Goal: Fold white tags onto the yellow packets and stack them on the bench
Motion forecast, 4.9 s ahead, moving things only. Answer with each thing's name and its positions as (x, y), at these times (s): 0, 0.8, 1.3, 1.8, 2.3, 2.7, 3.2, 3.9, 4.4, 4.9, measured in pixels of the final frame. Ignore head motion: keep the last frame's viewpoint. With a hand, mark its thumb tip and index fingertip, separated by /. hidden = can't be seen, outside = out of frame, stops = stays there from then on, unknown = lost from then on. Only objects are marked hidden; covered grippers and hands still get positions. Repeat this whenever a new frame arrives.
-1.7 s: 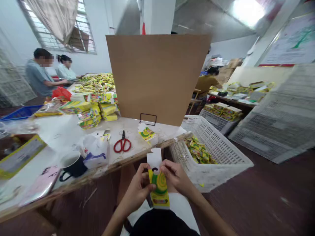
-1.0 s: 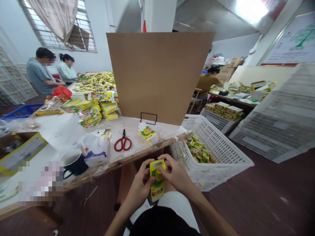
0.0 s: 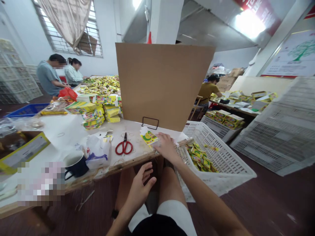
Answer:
yellow and green carton: (149, 138) (142, 168) (152, 176) (155, 175) (161, 188) (157, 181) (156, 181) hidden hidden hidden
yellow and green carton: hidden (150, 137) (150, 137) (150, 137) (150, 137) (150, 137) (150, 137) (150, 137) (149, 137) (146, 176)
left hand: (155, 176)/(152, 164) (137, 164)/(147, 163) (150, 173)/(153, 169) (151, 175)/(145, 159) (158, 187)/(152, 170) (154, 182)/(152, 165) (154, 181)/(154, 165) (154, 176)/(147, 159) (145, 169)/(143, 161) (141, 168)/(146, 163)
right hand: (156, 145)/(157, 136) (144, 189)/(137, 178) (155, 170)/(155, 162) unknown

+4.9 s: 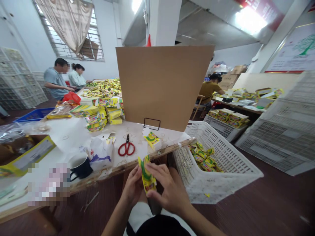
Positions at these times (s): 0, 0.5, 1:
yellow and green carton: (148, 175) (151, 175) (156, 181)
left hand: (142, 168)/(148, 163) (149, 170)/(150, 164) (154, 178)/(152, 166)
right hand: (146, 190)/(144, 166) (153, 169)/(151, 168) (161, 169)/(158, 164)

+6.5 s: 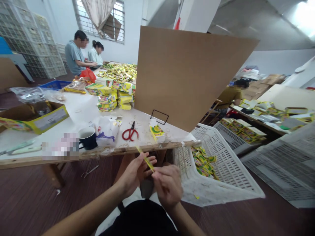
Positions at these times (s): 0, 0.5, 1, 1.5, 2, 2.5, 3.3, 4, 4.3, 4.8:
yellow and green carton: (147, 161) (143, 173) (143, 179) (145, 170) (147, 185) (146, 178) (163, 161) hidden hidden hidden
yellow and green carton: (157, 130) (157, 130) (157, 130) (157, 130) (157, 130) (157, 130) (157, 130) (155, 131) (134, 157) (136, 173)
left hand: (144, 154)/(151, 154) (142, 163)/(151, 164) (145, 169)/(153, 174) (143, 168)/(140, 155) (145, 177)/(144, 162) (145, 175)/(148, 160) (146, 170)/(146, 156) (143, 167)/(146, 163) (132, 154)/(141, 154) (135, 161)/(149, 174)
right hand: (154, 178)/(152, 181) (150, 165)/(151, 154) (154, 163)/(155, 159) (150, 166)/(151, 161) (154, 167)/(152, 172) (150, 169)/(149, 161) (171, 156)/(168, 153) (160, 137)/(158, 136) (140, 176)/(132, 168) (144, 167)/(142, 159)

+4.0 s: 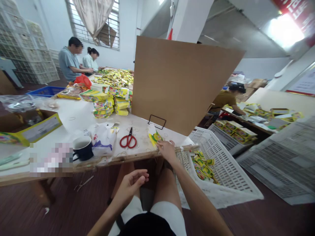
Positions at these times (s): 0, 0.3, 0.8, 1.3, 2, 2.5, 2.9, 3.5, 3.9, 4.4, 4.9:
yellow and green carton: (155, 138) (135, 168) (139, 186) (142, 186) (150, 190) (152, 191) (150, 188) (148, 187) (161, 174) (186, 161) hidden
yellow and green carton: hidden (156, 139) (156, 139) (156, 139) (156, 139) (156, 139) (156, 139) (156, 139) (156, 139) (154, 139) (137, 169)
left hand: (145, 178)/(147, 172) (132, 164)/(142, 162) (136, 172)/(152, 185) (144, 175)/(146, 182) (148, 191)/(145, 166) (151, 189)/(148, 167) (149, 187)/(149, 169) (147, 186)/(147, 167) (151, 184)/(147, 164) (147, 183)/(147, 172) (132, 163)/(142, 162)
right hand: (160, 143)/(157, 142) (142, 188)/(133, 180) (146, 178)/(143, 169) (147, 177)/(144, 177) (159, 175)/(155, 171) (160, 173)/(156, 167) (153, 176)/(153, 167) (152, 176)/(151, 166) (169, 165)/(164, 163) (158, 147)/(158, 140) (141, 190)/(131, 184)

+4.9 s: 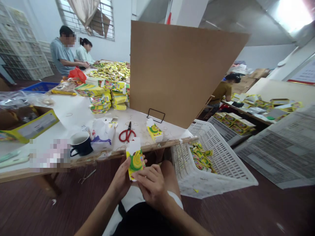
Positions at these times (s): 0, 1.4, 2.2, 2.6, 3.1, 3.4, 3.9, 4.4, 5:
yellow and green carton: (135, 162) (138, 182) (145, 175) (149, 187) (151, 186) (153, 183) (151, 183) (151, 183) (154, 182)
left hand: (131, 157)/(141, 155) (137, 165)/(150, 176) (146, 169)/(142, 157) (147, 181)/(147, 168) (150, 182)/(150, 165) (151, 179)/(152, 164) (150, 177)/(150, 163) (151, 176)/(150, 162) (152, 177)/(153, 163)
right hand: (140, 181)/(129, 176) (149, 176)/(146, 164) (150, 167)/(149, 170) (156, 172)/(152, 171) (162, 167)/(155, 165) (156, 171)/(154, 163) (153, 174)/(153, 162) (155, 169)/(153, 164) (160, 168)/(157, 162)

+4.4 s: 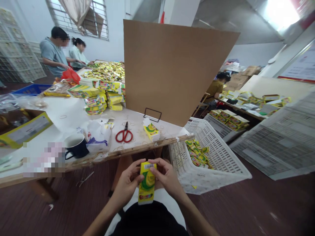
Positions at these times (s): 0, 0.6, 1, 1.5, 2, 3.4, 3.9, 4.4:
yellow and green carton: (147, 182) (150, 180) (151, 185) (151, 185) (149, 179) (145, 174) (145, 175) (151, 164)
left hand: (147, 174)/(147, 161) (148, 175)/(149, 161) (145, 176)/(146, 160) (144, 178)/(144, 161) (145, 174)/(143, 158) (140, 178)/(142, 170) (141, 176)/(147, 171) (145, 173)/(151, 166)
right hand: (151, 167)/(149, 162) (156, 166)/(154, 160) (158, 166)/(155, 158) (157, 171)/(154, 166) (157, 166)/(152, 157) (152, 173)/(153, 176) (153, 172)/(149, 173) (157, 164)/(158, 165)

